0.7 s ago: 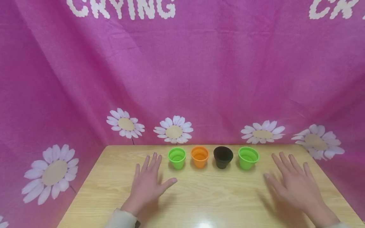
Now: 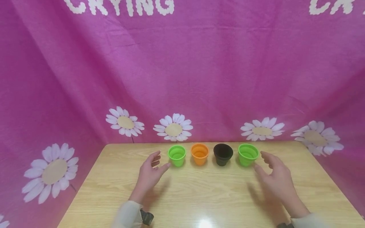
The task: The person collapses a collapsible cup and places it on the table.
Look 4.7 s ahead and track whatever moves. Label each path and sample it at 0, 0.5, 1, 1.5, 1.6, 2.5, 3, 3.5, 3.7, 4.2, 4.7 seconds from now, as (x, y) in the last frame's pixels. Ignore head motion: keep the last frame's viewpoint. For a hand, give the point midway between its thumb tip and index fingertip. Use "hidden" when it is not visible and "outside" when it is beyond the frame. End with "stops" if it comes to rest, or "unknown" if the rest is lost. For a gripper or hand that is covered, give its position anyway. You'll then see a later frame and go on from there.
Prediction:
green collapsible cup: (177, 155) (177, 155) (177, 155) (177, 155) (177, 155) (177, 154) (176, 155) (180, 155) (186, 157) (204, 162) (214, 166)
left hand: (168, 155) (171, 154) (173, 154) (173, 155) (173, 154) (175, 153) (174, 152) (177, 153) (182, 154) (198, 157) (210, 161)
right hand: (256, 155) (232, 157) (209, 160) (191, 159) (189, 159) (185, 153) (184, 152) (188, 152) (193, 153) (213, 156) (223, 159)

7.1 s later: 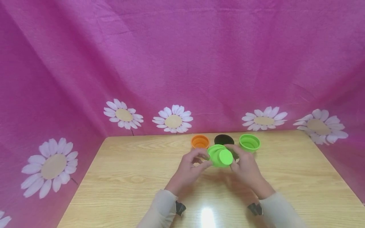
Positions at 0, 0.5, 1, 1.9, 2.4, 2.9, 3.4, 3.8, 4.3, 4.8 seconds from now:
green collapsible cup: (220, 156) (219, 156) (216, 155) (212, 150) (216, 154) (215, 153) stops
left hand: (212, 157) (212, 160) (211, 157) (208, 150) (213, 157) (210, 152) (208, 152) (206, 152) (210, 148) (211, 149)
right hand: (227, 150) (226, 151) (223, 148) (219, 157) (221, 157) (224, 156) (224, 152) (226, 153) (224, 148) (221, 150)

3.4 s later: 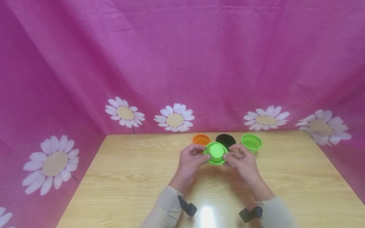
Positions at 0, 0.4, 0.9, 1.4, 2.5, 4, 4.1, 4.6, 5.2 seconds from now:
green collapsible cup: (216, 153) (215, 152) (216, 151) (216, 151) (215, 151) (207, 150) (205, 150) (193, 146) (180, 149)
left hand: (210, 151) (207, 152) (212, 148) (213, 148) (207, 144) (201, 149) (199, 149) (189, 147) (177, 149)
right hand: (226, 151) (227, 152) (226, 147) (223, 150) (225, 147) (214, 148) (211, 149) (199, 148) (184, 152)

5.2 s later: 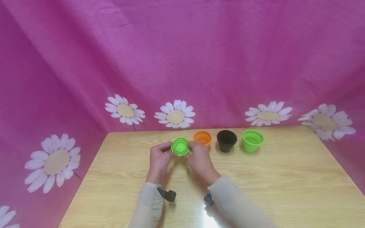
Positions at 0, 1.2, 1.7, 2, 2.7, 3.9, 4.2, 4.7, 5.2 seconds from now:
orange collapsible cup: (203, 139) (203, 139) (203, 139) (203, 139) (202, 140) (204, 144) (210, 148) (214, 149) (214, 154)
left hand: (178, 146) (177, 147) (176, 145) (184, 141) (199, 139) (201, 140) (206, 142) (212, 147) (212, 147)
right hand: (185, 149) (187, 151) (187, 149) (196, 145) (210, 142) (212, 143) (217, 146) stops

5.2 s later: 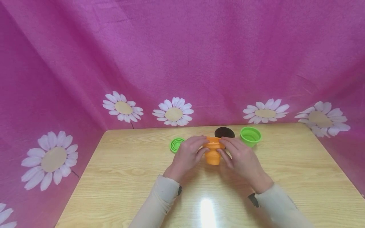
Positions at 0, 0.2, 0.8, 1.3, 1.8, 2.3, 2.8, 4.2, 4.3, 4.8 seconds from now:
orange collapsible cup: (213, 150) (214, 153) (217, 151) (219, 147) (215, 145) (212, 140) (211, 137) (213, 139) stops
left hand: (210, 144) (211, 143) (212, 144) (212, 151) (212, 147) (208, 140) stops
right hand: (218, 143) (220, 143) (220, 141) (226, 141) (222, 137) (221, 142) (216, 145) (222, 136) stops

